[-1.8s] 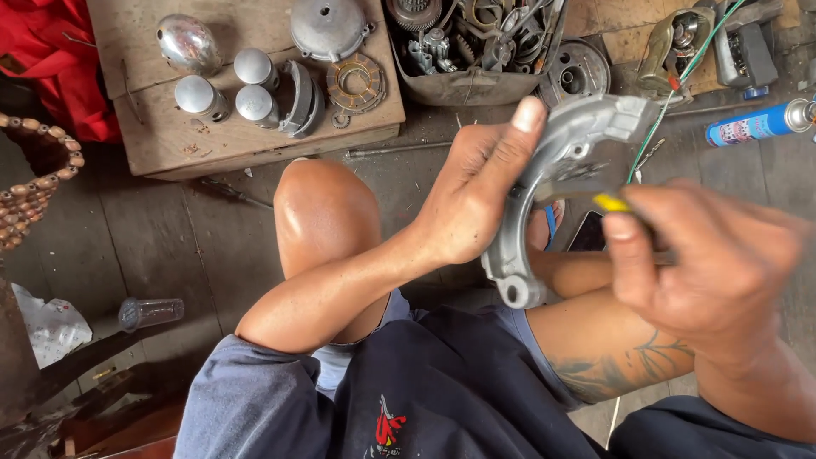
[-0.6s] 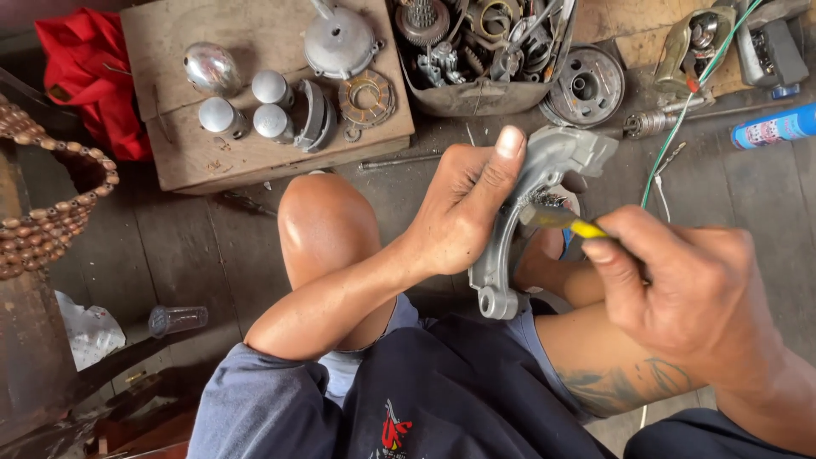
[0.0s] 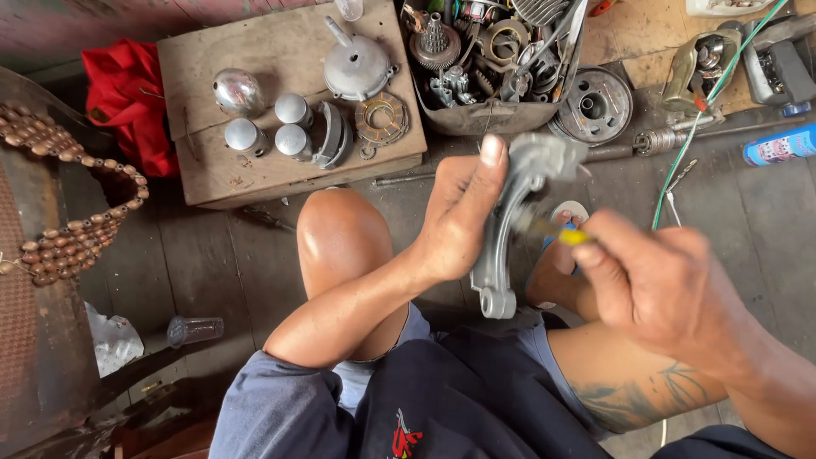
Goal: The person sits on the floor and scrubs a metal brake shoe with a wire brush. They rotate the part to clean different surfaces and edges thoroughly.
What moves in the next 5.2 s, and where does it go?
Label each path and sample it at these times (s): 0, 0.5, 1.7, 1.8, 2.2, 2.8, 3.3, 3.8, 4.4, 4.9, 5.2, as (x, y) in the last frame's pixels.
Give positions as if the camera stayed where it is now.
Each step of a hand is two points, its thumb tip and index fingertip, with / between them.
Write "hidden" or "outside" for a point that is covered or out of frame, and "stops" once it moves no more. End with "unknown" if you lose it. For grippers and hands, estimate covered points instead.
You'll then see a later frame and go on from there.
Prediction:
curved metal brake shoe: (507, 208) (503, 220) (523, 226) (528, 230) (511, 221) (524, 215) (533, 215) (531, 231) (529, 220) (537, 225) (543, 225)
yellow-handled wire brush: (570, 236) (558, 263) (551, 303) (554, 306) (585, 285) (635, 232) (600, 234) (573, 257) (558, 272) (579, 247) (581, 239)
left hand: (495, 144)/(509, 194) (485, 147)/(537, 195) (519, 177)/(546, 229) (540, 196)/(561, 231) (506, 180)/(537, 209) (517, 152)/(541, 250) (533, 156)/(550, 247) (529, 162)/(577, 209) (523, 163)/(579, 175) (535, 162)/(590, 209) (549, 164)/(567, 226)
right hand: (574, 260)/(581, 263) (573, 276)/(581, 274) (567, 312)/(592, 319) (569, 309)/(584, 310) (592, 289)/(601, 285) (629, 239)/(653, 250) (585, 259)/(623, 270) (580, 266)/(597, 264) (571, 271)/(584, 267) (577, 267)/(593, 261) (586, 252)/(603, 247)

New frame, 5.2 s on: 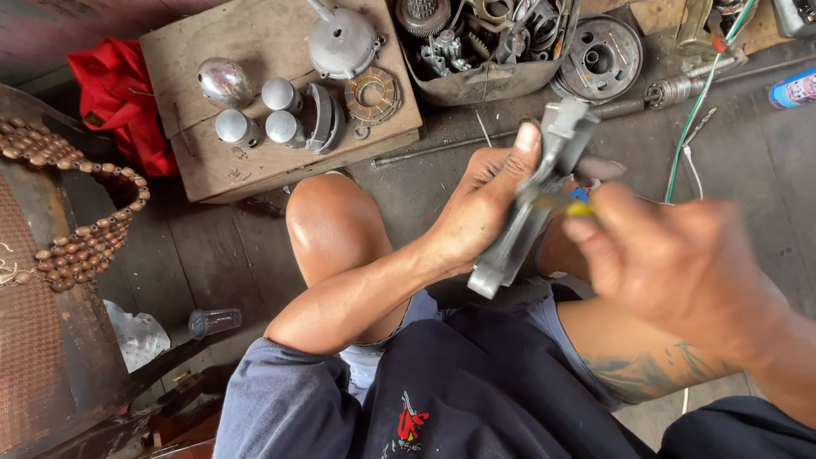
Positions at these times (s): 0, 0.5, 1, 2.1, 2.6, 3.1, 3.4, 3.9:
curved metal brake shoe: (530, 199) (525, 203) (501, 201) (489, 187) (485, 226) (475, 225) (463, 254) (449, 196)
yellow-handled wire brush: (578, 209) (656, 200) (550, 200) (543, 229) (538, 225) (531, 227) (535, 263) (529, 245)
left hand: (531, 132)/(558, 197) (514, 137)/(566, 153) (474, 133)/(511, 133) (446, 171)/(474, 131) (464, 214)/(479, 173) (408, 211)/(461, 170) (480, 239)/(478, 204) (444, 192)/(447, 152)
right hand: (582, 223)/(602, 216) (667, 231)/(685, 179) (570, 224)/(579, 197) (571, 265)/(560, 234) (567, 258)/(554, 234) (563, 256)/(550, 232) (570, 297)/(554, 273) (568, 278)/(546, 253)

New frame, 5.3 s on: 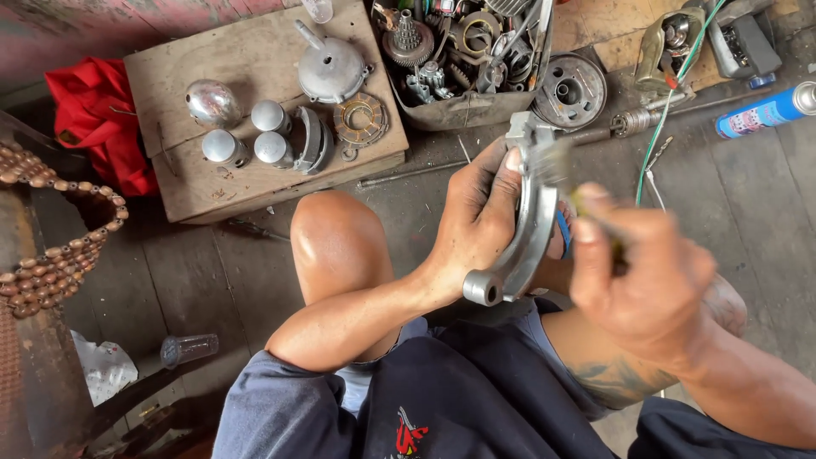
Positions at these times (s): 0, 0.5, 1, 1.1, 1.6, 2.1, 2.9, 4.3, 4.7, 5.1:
curved metal brake shoe: (533, 214) (540, 224) (528, 221) (545, 231) (519, 228) (522, 257) (526, 252) (495, 200) (505, 197) (518, 205)
yellow-handled wire brush: (575, 201) (586, 186) (567, 200) (593, 189) (563, 204) (576, 212) (621, 244) (582, 231) (539, 241) (542, 246)
left hand: (519, 153)/(535, 182) (522, 161)/(540, 185) (509, 154)/(524, 174) (529, 172)/(537, 196) (495, 162)/(507, 180) (504, 192)/(523, 203) (503, 211)/(526, 180) (458, 145)/(489, 133) (469, 171)/(486, 130) (462, 189)/(498, 146)
right hand: (582, 225)/(593, 199) (589, 210)/(600, 202) (578, 225)/(582, 202) (601, 207)/(614, 194) (574, 235)/(577, 212) (585, 235)/(604, 218) (621, 255)/(647, 246) (596, 247)/(596, 221) (569, 254)/(564, 244) (562, 266)/(562, 259)

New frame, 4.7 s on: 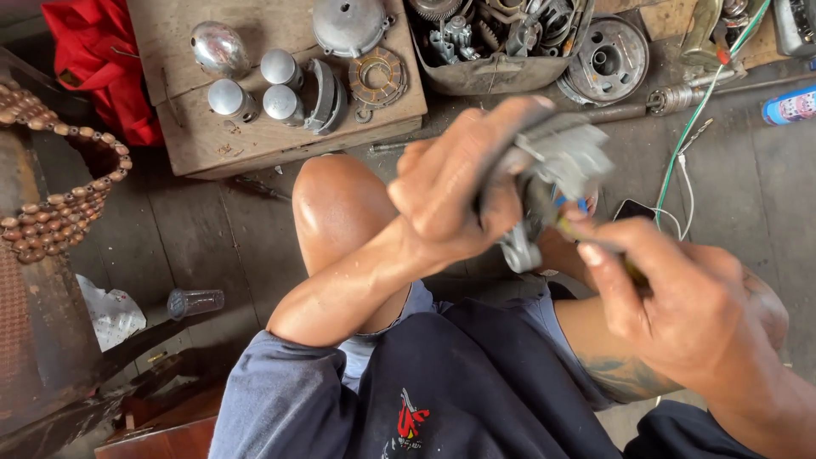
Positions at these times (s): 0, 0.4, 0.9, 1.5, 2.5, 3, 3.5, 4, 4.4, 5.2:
curved metal brake shoe: (546, 181) (558, 191) (554, 179) (540, 181) (540, 177) (491, 197) (466, 209) (541, 176) (546, 189) (575, 189)
yellow-handled wire brush: (569, 229) (571, 235) (574, 221) (558, 237) (558, 236) (582, 246) (616, 236) (653, 226) (581, 208) (604, 154)
left hand: (506, 148)/(531, 100) (494, 168)/(543, 120) (505, 144)/(534, 104) (507, 144)/(525, 107) (512, 168)/(526, 113) (491, 197)/(484, 137) (478, 255)/(455, 178) (503, 109)/(547, 82) (530, 122)/(554, 101) (540, 122)/(554, 126)
right hand: (601, 246)/(596, 235) (591, 259)/(592, 251) (592, 247)/(584, 224) (592, 263)/(573, 236) (592, 275)/(581, 245) (614, 281)/(593, 245) unknown

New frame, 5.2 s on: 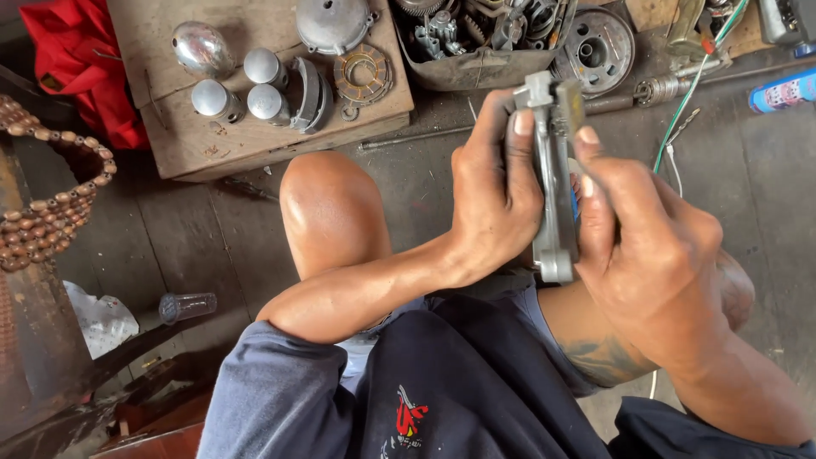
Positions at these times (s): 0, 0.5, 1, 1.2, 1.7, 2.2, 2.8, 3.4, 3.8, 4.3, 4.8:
curved metal brake shoe: (552, 179) (544, 170) (543, 166) (535, 165) (534, 177) (540, 179) (542, 178) (566, 207) (545, 193) (540, 198) (533, 196)
yellow-handled wire brush: (580, 143) (578, 163) (581, 183) (572, 189) (569, 196) (577, 195) (583, 191) (602, 175) (582, 205) (579, 209) (574, 213)
left hand: (515, 111)/(530, 115) (516, 107)/(523, 123) (520, 105)/(530, 111) (526, 114)/(532, 118) (521, 125)/(524, 126) (530, 131)/(533, 135) (531, 115)/(530, 137) (534, 143)/(534, 147) (534, 133)/(531, 144) (524, 138)/(528, 134) (513, 127)/(521, 118)
right hand: (595, 189)/(582, 161) (599, 201)/(583, 166) (616, 211)/(597, 176) (608, 215)/(589, 183) (610, 224)/(588, 198) (617, 224)/(598, 193) (624, 214)/(606, 187) (619, 216)/(606, 186) (627, 231)/(609, 207) (611, 238)/(597, 216) (612, 248)/(594, 226)

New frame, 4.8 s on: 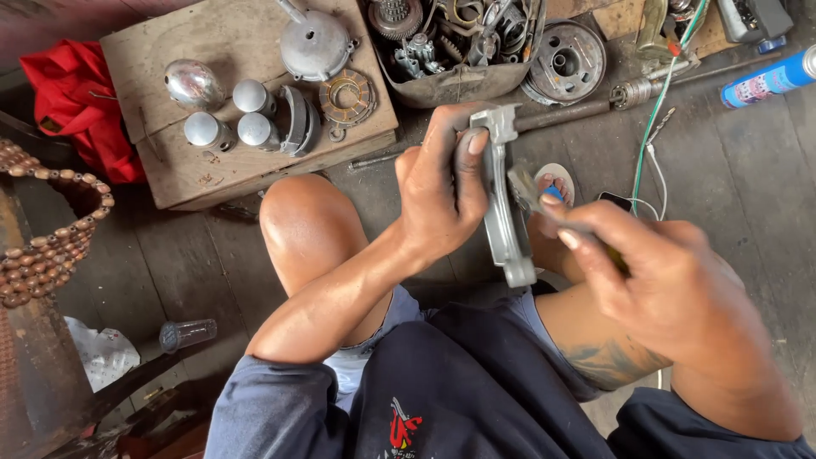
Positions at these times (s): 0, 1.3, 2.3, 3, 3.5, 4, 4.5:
curved metal brake shoe: (501, 198) (474, 179) (471, 214) (474, 202) (469, 213) (468, 220) (486, 206)
yellow-handled wire brush: (546, 212) (536, 172) (529, 251) (526, 262) (529, 292) (684, 157) (560, 313)
left hand: (475, 135)/(484, 126) (469, 115)/(474, 151) (485, 145)/(499, 169) (477, 133)/(489, 151) (482, 145)/(504, 153) (459, 149)/(493, 146) (472, 133)/(501, 134)
right hand: (584, 243)/(565, 223) (618, 231)/(537, 192) (612, 259)/(534, 232) (592, 268)/(524, 262) (556, 297)/(517, 288) (668, 205)/(677, 220) (557, 333)/(539, 278)

